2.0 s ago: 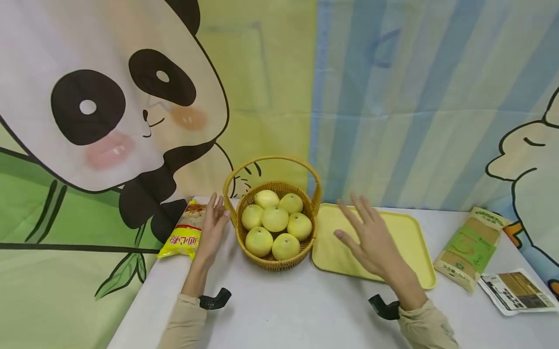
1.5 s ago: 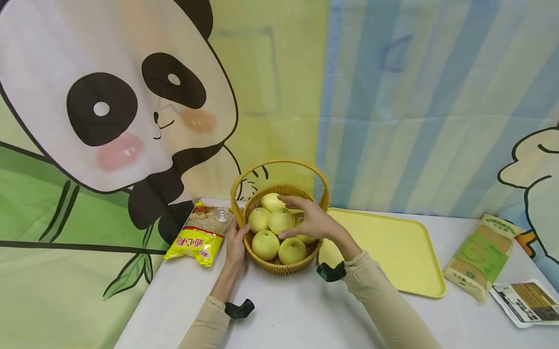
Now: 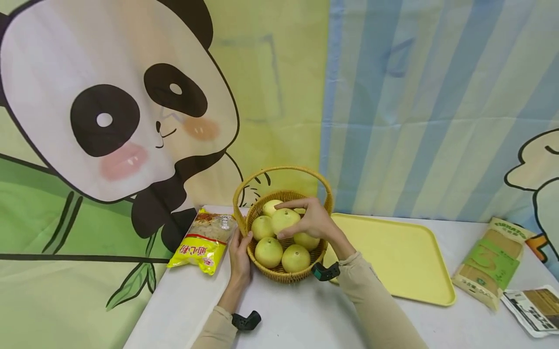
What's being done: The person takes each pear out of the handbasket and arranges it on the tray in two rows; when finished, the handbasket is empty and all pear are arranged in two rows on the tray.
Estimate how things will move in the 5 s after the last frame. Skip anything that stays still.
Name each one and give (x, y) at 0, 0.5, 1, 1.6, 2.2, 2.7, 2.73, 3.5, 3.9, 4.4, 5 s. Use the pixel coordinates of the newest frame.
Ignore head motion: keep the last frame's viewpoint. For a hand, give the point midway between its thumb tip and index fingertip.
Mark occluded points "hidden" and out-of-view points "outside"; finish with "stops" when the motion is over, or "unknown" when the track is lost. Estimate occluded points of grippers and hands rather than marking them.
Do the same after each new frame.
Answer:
yellow-green pear: (286, 223) (315, 228) (346, 227) (348, 219) (342, 222) stops
right hand: (274, 223) (304, 226) (337, 225) (340, 215) (334, 217) (334, 216) (333, 216) (335, 211) (337, 206) (323, 220) (287, 246)

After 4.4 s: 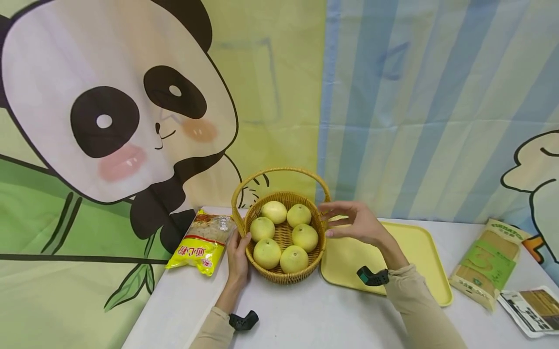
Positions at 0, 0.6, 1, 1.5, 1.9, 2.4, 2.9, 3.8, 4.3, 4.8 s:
yellow-green pear: (293, 260) (293, 260) (293, 260) (293, 259) (293, 260) (293, 257) (291, 260) (307, 247) (335, 236) (363, 221)
right hand: (321, 221) (286, 247) (282, 257) (282, 259) (284, 262) (283, 253) (275, 264) (296, 246) (325, 233) (355, 216)

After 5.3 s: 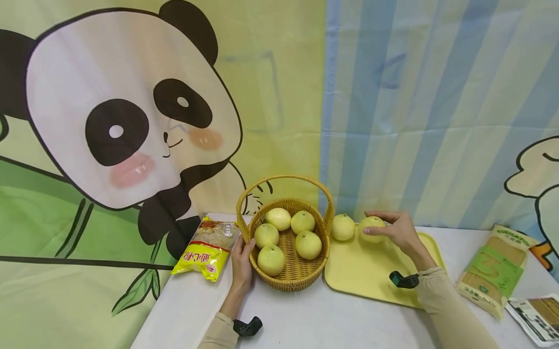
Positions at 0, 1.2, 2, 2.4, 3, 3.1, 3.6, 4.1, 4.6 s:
yellow-green pear: (308, 245) (308, 245) (308, 245) (308, 245) (308, 245) (307, 245) (305, 247) (299, 248) (295, 249)
right hand: (365, 222) (363, 219) (335, 227) (313, 232) (294, 240) (293, 242) (297, 247) (289, 248) (282, 249)

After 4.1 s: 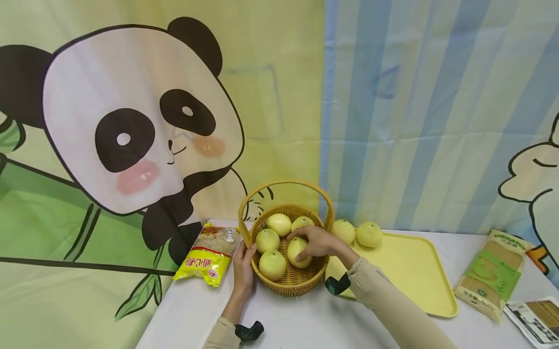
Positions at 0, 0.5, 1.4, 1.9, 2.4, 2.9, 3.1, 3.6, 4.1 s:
yellow-green pear: (300, 252) (296, 253) (307, 246) (335, 241) (380, 228) (397, 229) (400, 233) (397, 237) (397, 237)
right hand: (290, 252) (284, 254) (300, 243) (330, 238) (377, 224) (395, 223) (398, 227) (393, 231) (393, 231)

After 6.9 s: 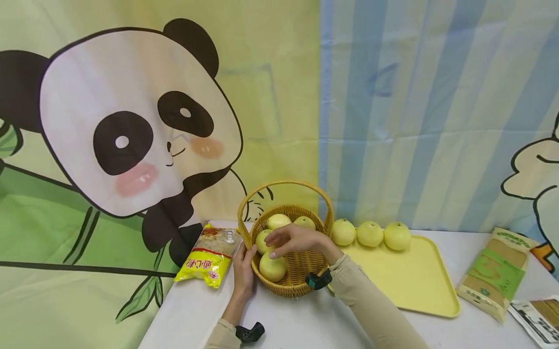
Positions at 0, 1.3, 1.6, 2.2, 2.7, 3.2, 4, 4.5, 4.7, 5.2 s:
yellow-green pear: (273, 267) (277, 268) (283, 258) (308, 244) (350, 239) (415, 225) (428, 240) stops
right hand: (265, 250) (270, 272) (277, 258) (299, 244) (343, 236) (412, 218) (425, 230) (425, 229) (425, 230) (427, 225)

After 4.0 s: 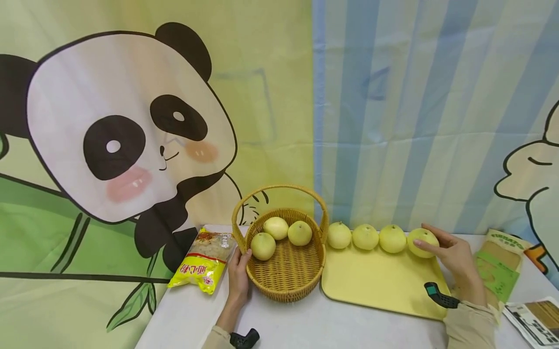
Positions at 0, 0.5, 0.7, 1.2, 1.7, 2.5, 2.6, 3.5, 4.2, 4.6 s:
right hand: (420, 232) (420, 232) (420, 233) (422, 227) (412, 213) (319, 243) (314, 244) (292, 225) (288, 227) (286, 236)

